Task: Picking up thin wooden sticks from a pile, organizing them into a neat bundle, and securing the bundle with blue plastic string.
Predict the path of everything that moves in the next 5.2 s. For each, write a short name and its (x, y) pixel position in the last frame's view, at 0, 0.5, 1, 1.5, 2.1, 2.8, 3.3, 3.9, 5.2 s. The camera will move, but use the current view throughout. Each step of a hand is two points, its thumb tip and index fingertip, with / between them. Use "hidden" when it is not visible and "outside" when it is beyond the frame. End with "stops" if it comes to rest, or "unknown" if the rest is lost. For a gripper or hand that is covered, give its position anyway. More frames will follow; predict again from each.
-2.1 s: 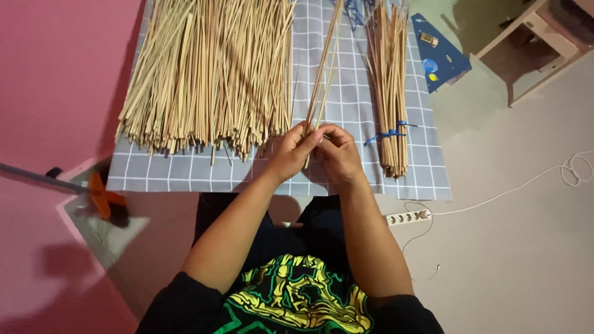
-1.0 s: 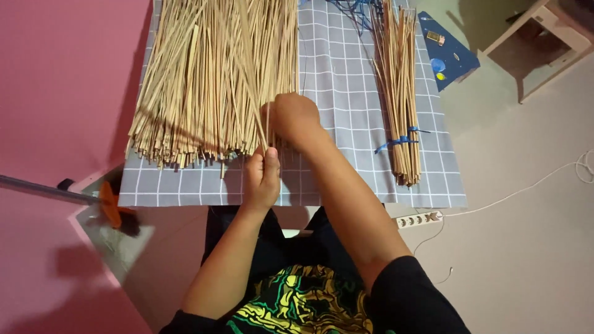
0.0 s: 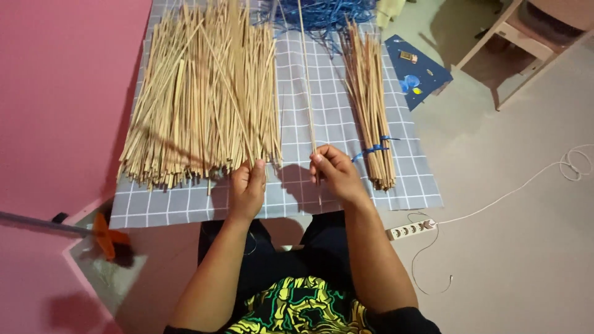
small bunch of thin wooden sticks: (232, 102) (288, 99) (307, 108) (301, 102) (282, 98) (276, 91) (287, 91) (311, 98) (153, 126)
thin wooden stick: (307, 83) (321, 118) (333, 113) (335, 108) (335, 96) (329, 133) (422, 135) (420, 118) hidden
left hand: (261, 162)/(265, 176) (319, 163)/(303, 163) (314, 167)/(306, 164) (300, 152)/(307, 150) (292, 144)/(288, 173) (290, 147)/(295, 168) (301, 148)/(299, 168) (315, 169)/(315, 168) (209, 173)/(230, 174)
right hand: (316, 154)/(312, 157) (313, 154)/(312, 151) (318, 148)/(319, 141) (321, 147)/(321, 138) (320, 149)/(317, 139) (329, 152)/(331, 137) (453, 186)/(455, 172) (533, 59)/(499, 70) (219, 124)/(230, 131)

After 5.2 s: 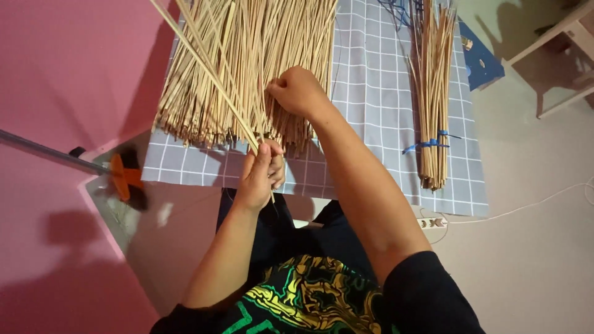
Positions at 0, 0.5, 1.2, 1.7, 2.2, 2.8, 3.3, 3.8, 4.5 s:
small bunch of thin wooden sticks: (214, 79) (226, 74) (289, 64) (371, 66) (373, 67) (333, 61) (302, 81) (280, 84) (291, 78)
pair of thin wooden sticks: hidden (309, 81) (384, 80) (420, 77) (409, 79) hidden hidden hidden hidden
left hand: (260, 146)/(279, 152) (271, 147)/(289, 155) (311, 143)/(323, 158) (392, 150)/(368, 150) (383, 150)/(362, 152) (353, 136)/(357, 149) (325, 138)/(316, 171) (325, 140)/(316, 167) (332, 143)/(318, 172)
right hand: (274, 91)/(284, 101) (307, 74)/(305, 84) (394, 137)/(393, 141) (372, 152)/(366, 150) (362, 158)/(358, 158) (346, 162)/(353, 150) (362, 154)/(358, 150) (341, 127)/(344, 120) (322, 106)/(328, 108)

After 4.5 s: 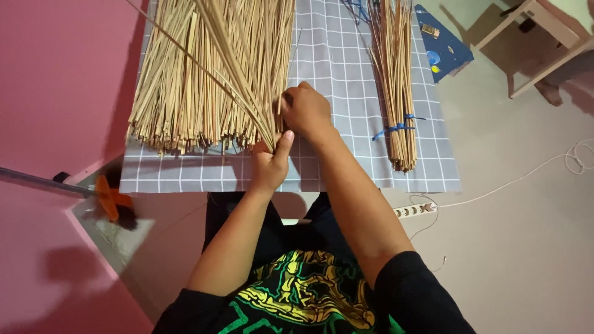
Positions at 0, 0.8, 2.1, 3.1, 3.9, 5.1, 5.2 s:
small bunch of thin wooden sticks: (238, 76) (250, 75) (296, 63) (342, 61) (309, 64) (285, 64) (288, 66)
thin wooden stick: hidden (322, 56) (353, 74) (328, 57) (352, 62) stops
pair of thin wooden sticks: hidden (307, 59) (325, 84) stops
left hand: (289, 132)/(282, 162) (296, 134)/(284, 163) (344, 125)/(330, 131) (337, 120)/(337, 133) (342, 127)/(329, 128) (337, 119)/(330, 119) (334, 121)/(330, 125)
right hand: (282, 101)/(289, 103) (330, 95)/(331, 86) (343, 131)/(343, 118) (330, 134)/(342, 115) (327, 133)/(327, 124) (328, 138)/(330, 130) (327, 141)/(329, 132)

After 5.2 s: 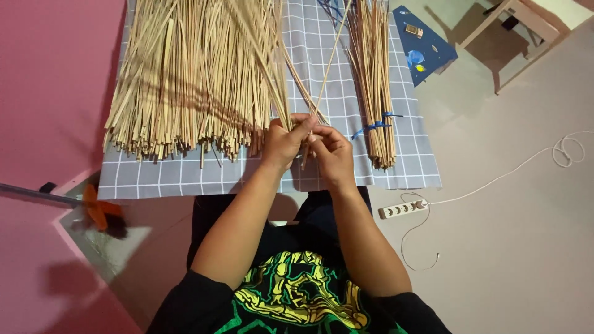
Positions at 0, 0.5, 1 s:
small bunch of thin wooden sticks: (265, 67) (284, 74) (297, 68)
thin wooden stick: (329, 63) (343, 63) (331, 84)
right hand: (310, 139)/(311, 129) (333, 73)/(329, 71) (336, 69)/(331, 54)

